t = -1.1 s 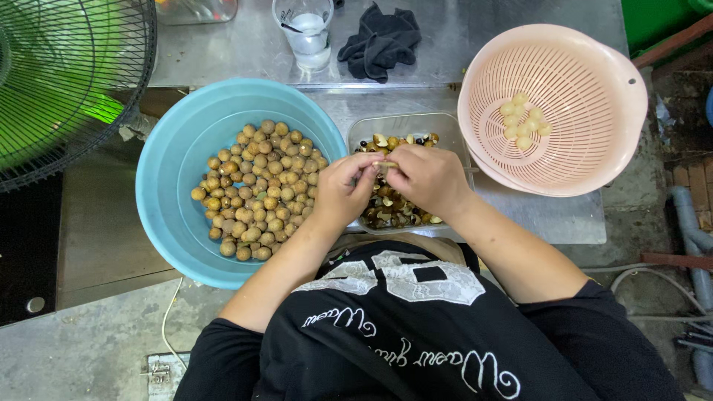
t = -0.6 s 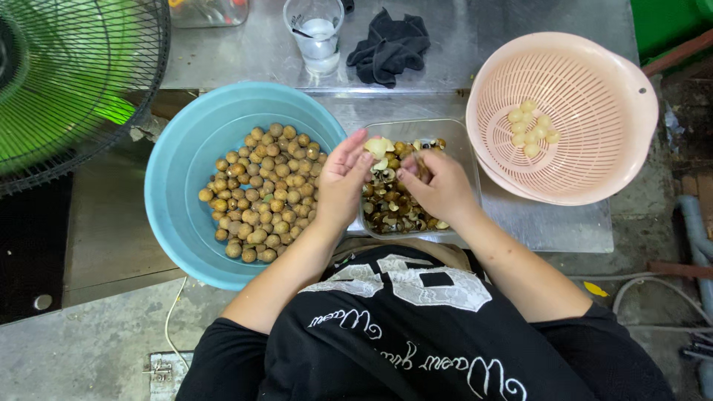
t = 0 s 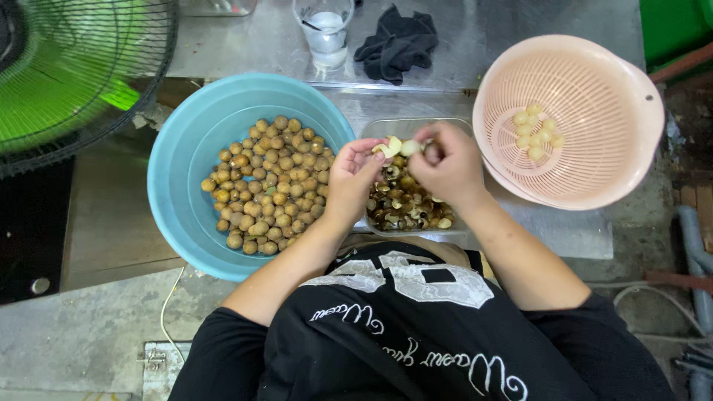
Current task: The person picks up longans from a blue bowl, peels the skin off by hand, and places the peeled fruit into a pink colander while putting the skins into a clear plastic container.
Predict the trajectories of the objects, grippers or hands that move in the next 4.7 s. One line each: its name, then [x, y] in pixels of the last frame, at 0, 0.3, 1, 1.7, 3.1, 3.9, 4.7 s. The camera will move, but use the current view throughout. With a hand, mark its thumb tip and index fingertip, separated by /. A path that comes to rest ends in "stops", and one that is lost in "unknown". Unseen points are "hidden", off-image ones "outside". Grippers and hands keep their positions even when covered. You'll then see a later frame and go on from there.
longan fruit: [410, 147] [532, 108] hidden hidden hidden hidden hidden
small metal pitting tool: [430, 146] [568, 100] [517, 149] hidden hidden [419, 161] [396, 154]
left hand: [384, 158]/[382, 143] [350, 172]/[351, 153] [266, 170]/[251, 158] [250, 146]/[254, 141] [373, 159]/[385, 151] [376, 158]/[389, 141] [382, 156]/[387, 138]
right hand: [420, 155]/[424, 142] [533, 119]/[544, 109] [493, 160]/[500, 145] [435, 183]/[424, 176] [403, 180]/[383, 150] [421, 172]/[420, 152] [401, 163]/[401, 154]

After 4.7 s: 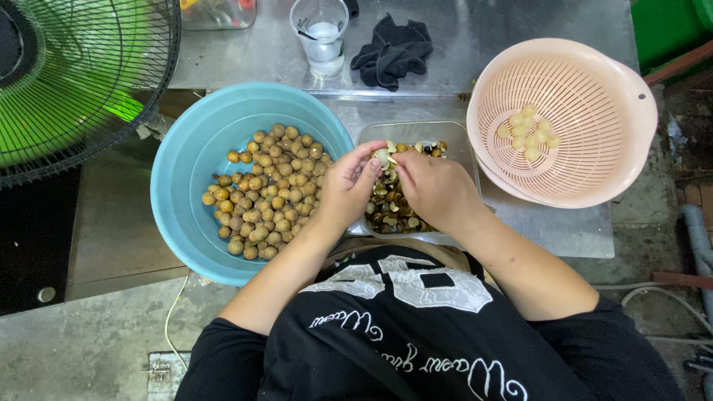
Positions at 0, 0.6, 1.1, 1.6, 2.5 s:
longan fruit: [381, 157] [384, 175] [382, 180] [379, 181] [393, 169]
small metal pitting tool: [393, 160] [398, 178] hidden hidden [414, 166]
left hand: [379, 163]/[384, 145] [374, 176]/[380, 164] [375, 163]/[370, 198] [368, 159]/[387, 184] [385, 179]/[391, 156]
right hand: [398, 169]/[397, 161] [396, 183]/[408, 179] [399, 193]/[399, 185] [393, 190]/[391, 200] [409, 175]/[409, 166]

